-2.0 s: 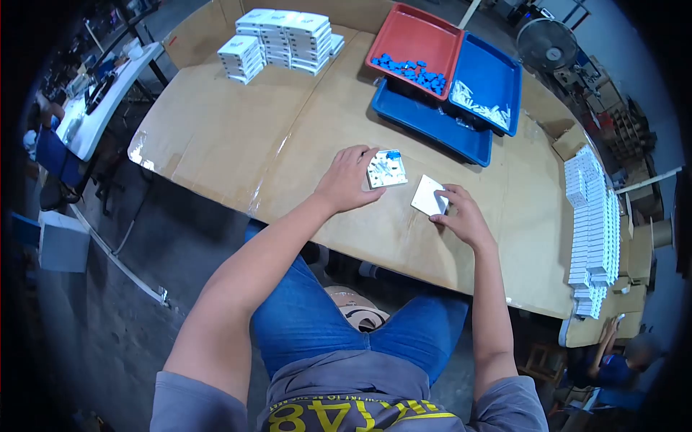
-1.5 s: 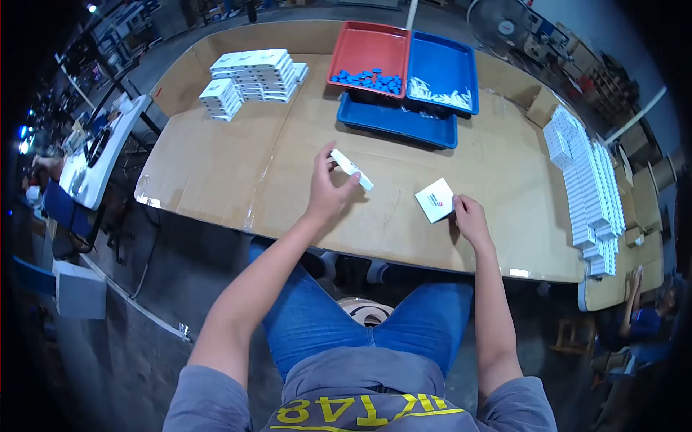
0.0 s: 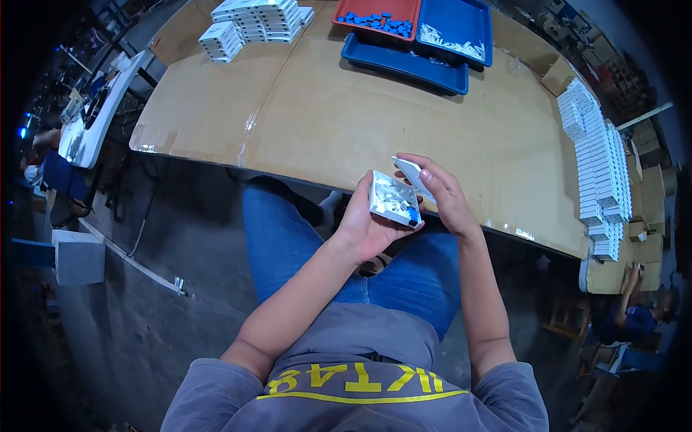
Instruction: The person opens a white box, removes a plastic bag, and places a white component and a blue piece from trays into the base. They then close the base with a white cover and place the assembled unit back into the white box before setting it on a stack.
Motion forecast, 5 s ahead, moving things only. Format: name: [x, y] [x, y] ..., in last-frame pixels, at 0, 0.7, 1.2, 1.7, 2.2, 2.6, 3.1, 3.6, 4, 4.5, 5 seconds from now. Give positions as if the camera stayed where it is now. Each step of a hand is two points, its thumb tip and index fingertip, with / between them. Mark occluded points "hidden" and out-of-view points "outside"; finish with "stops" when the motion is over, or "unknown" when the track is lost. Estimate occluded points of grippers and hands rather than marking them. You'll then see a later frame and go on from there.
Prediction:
white plastic base with components: [394, 201] [393, 207] [392, 208] [390, 210] [388, 213] [386, 214] [386, 215] [386, 217] [390, 207] [389, 211] [384, 220]
white plastic cover: [414, 177] [399, 194] [399, 195] [395, 196] [394, 198] [392, 199] [393, 201] [388, 205] [396, 194] [393, 199] [389, 212]
left hand: [371, 173]/[410, 179] [369, 179]/[404, 182] [368, 182]/[403, 185] [369, 182]/[401, 188] [367, 186]/[399, 192] [369, 187]/[396, 193] [372, 189]/[397, 195] [367, 188]/[397, 194] [369, 180]/[403, 185] [367, 179]/[400, 185] [369, 189]/[397, 195]
right hand: [420, 172]/[401, 158] [400, 192]/[385, 181] [395, 191]/[379, 180] [391, 187]/[376, 185] [388, 190]/[375, 191] [386, 191]/[372, 192] [386, 194]/[371, 194] [384, 199]/[371, 195] [398, 190]/[384, 180] [390, 196]/[379, 184] [383, 207]/[373, 198]

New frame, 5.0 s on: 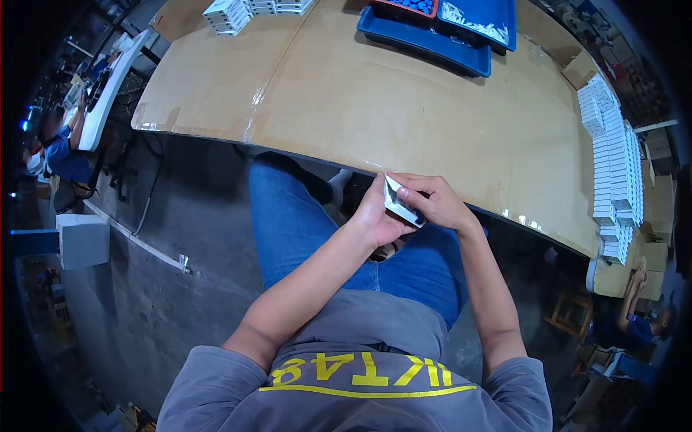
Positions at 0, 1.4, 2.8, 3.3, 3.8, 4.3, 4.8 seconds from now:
white plastic base with components: [400, 204] [441, 219] [420, 201] [417, 200] [415, 198] [410, 196] [400, 188]
white plastic cover: [405, 197] [439, 235] [420, 212] [415, 209] [414, 207] [408, 203] [400, 199]
left hand: [384, 171]/[414, 178] [430, 238]/[435, 204] [411, 222]/[413, 188] [409, 219]/[411, 184] [405, 216]/[407, 186] [397, 208]/[399, 184] [398, 205]/[393, 178]
right hand: [400, 191]/[389, 181] [458, 235]/[457, 205] [424, 223]/[432, 193] [422, 220]/[429, 192] [419, 216]/[428, 189] [415, 207]/[420, 189] [412, 207]/[419, 186]

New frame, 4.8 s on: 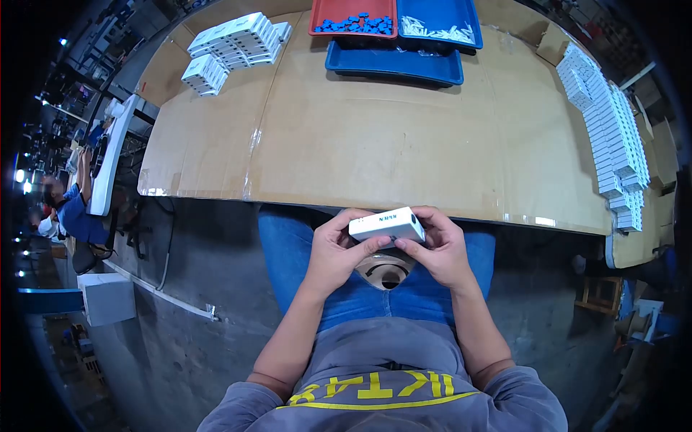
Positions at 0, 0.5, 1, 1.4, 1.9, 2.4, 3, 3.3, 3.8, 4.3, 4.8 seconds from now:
white plastic base with components: [386, 226] [390, 231] [387, 206] [433, 194] [550, 185] [602, 181] [594, 110] [595, 76] [588, 70] [588, 74] hidden
white plastic cover: [387, 235] [392, 240] [381, 205] [423, 191] [544, 181] [599, 184] [592, 113] [593, 78] hidden hidden hidden
left hand: [386, 242]/[378, 217] [343, 197]/[386, 210] [385, 222]/[374, 202] [415, 241]/[403, 199] [427, 215]/[429, 193] [489, 159]/[493, 144] [521, 166]/[522, 148] [520, 164]/[518, 146] [517, 163]/[515, 144] [521, 164]/[518, 144] [516, 165]/[510, 150]
right hand: [400, 241]/[403, 220] [403, 246]/[399, 225] [392, 234]/[408, 195] [420, 231]/[445, 160] [535, 194]/[561, 178] [591, 179]/[610, 185] [584, 108]/[602, 117] [583, 71]/[601, 82] [578, 66]/[594, 77] [576, 75]/[585, 80] [546, 171]/[548, 166]

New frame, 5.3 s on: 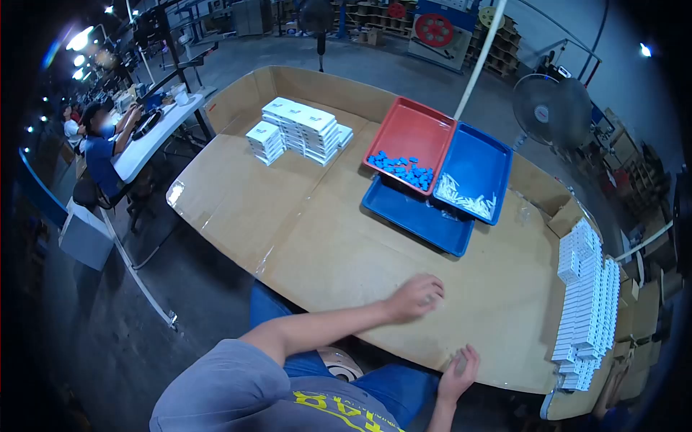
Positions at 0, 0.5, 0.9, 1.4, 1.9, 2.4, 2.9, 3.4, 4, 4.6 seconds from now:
white two-part plastic case: [343, 132] [343, 132] [343, 132] [342, 134] [354, 94] [386, 274] [385, 347] [368, 361] [358, 364] [359, 358]
left hand: [437, 302]/[438, 298] [346, 192]/[347, 187] [351, 189]/[351, 179] [349, 190]/[349, 179] [350, 189]/[347, 180] [348, 192]/[344, 183] [388, 326]/[395, 338] [364, 348]/[380, 354] [357, 348]/[373, 352] [359, 345]/[373, 351]
right hand: [460, 357]/[464, 350] [408, 182]/[410, 174] [353, 120]/[352, 117] [333, 134]/[343, 132] [352, 96]/[366, 84] [380, 275]/[398, 269] [383, 349]/[397, 332] [351, 375]/[379, 345] [346, 376]/[367, 348] [352, 376]/[368, 344]

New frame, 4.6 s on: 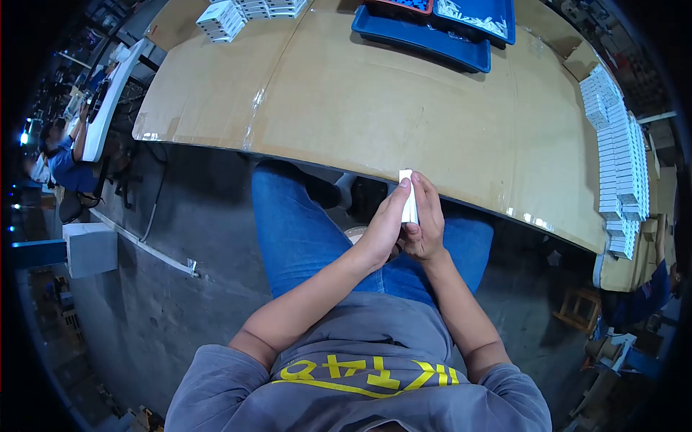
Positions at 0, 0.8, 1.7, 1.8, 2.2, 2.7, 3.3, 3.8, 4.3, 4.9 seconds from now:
white two-part plastic case: [409, 198] [389, 181] [387, 184] [386, 181] [387, 186] [377, 200] [378, 203] [383, 183] [401, 212] [416, 192]
left hand: [403, 180]/[422, 189] [392, 170]/[381, 142] [388, 186]/[376, 150] [392, 186]/[375, 145] [405, 208]/[377, 147] [372, 215]/[376, 166] [367, 218]/[376, 170] [374, 181]/[375, 149] [388, 187]/[414, 195] [415, 208]/[391, 163]
right hand: [408, 226]/[414, 175] [395, 201]/[398, 173] [395, 205]/[392, 179] [401, 200]/[394, 175] [396, 198]/[394, 174] [381, 209]/[384, 180] [390, 209]/[378, 186] [396, 201]/[400, 177] [391, 240]/[407, 185] [454, 199]/[416, 174]

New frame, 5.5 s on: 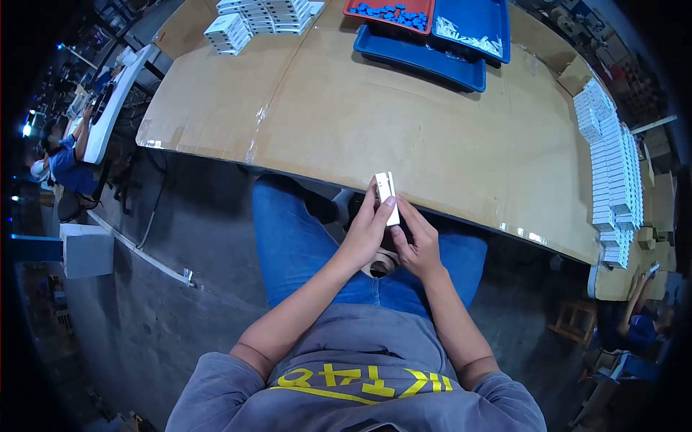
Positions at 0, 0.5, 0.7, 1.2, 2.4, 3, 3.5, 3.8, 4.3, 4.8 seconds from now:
white two-part plastic case: [387, 199] [387, 200] [386, 201] [384, 200] [398, 200] [383, 199] [376, 214] [375, 216] [381, 197] [403, 226]
left hand: [389, 197]/[382, 179] [387, 198]/[392, 190] [385, 198]/[392, 192] [383, 184]/[394, 197] [393, 209]/[386, 165] [397, 218]/[378, 162] [364, 224]/[376, 182] [358, 221]/[377, 184] [371, 195]/[377, 164] [388, 200]/[412, 206]
right hand: [391, 227]/[397, 196] [395, 225]/[395, 202] [396, 224]/[395, 203] [405, 211]/[397, 199] [400, 221]/[405, 193] [395, 208]/[393, 188] [377, 223]/[385, 193] [380, 222]/[384, 193] [388, 224]/[400, 189] [387, 259]/[411, 206]

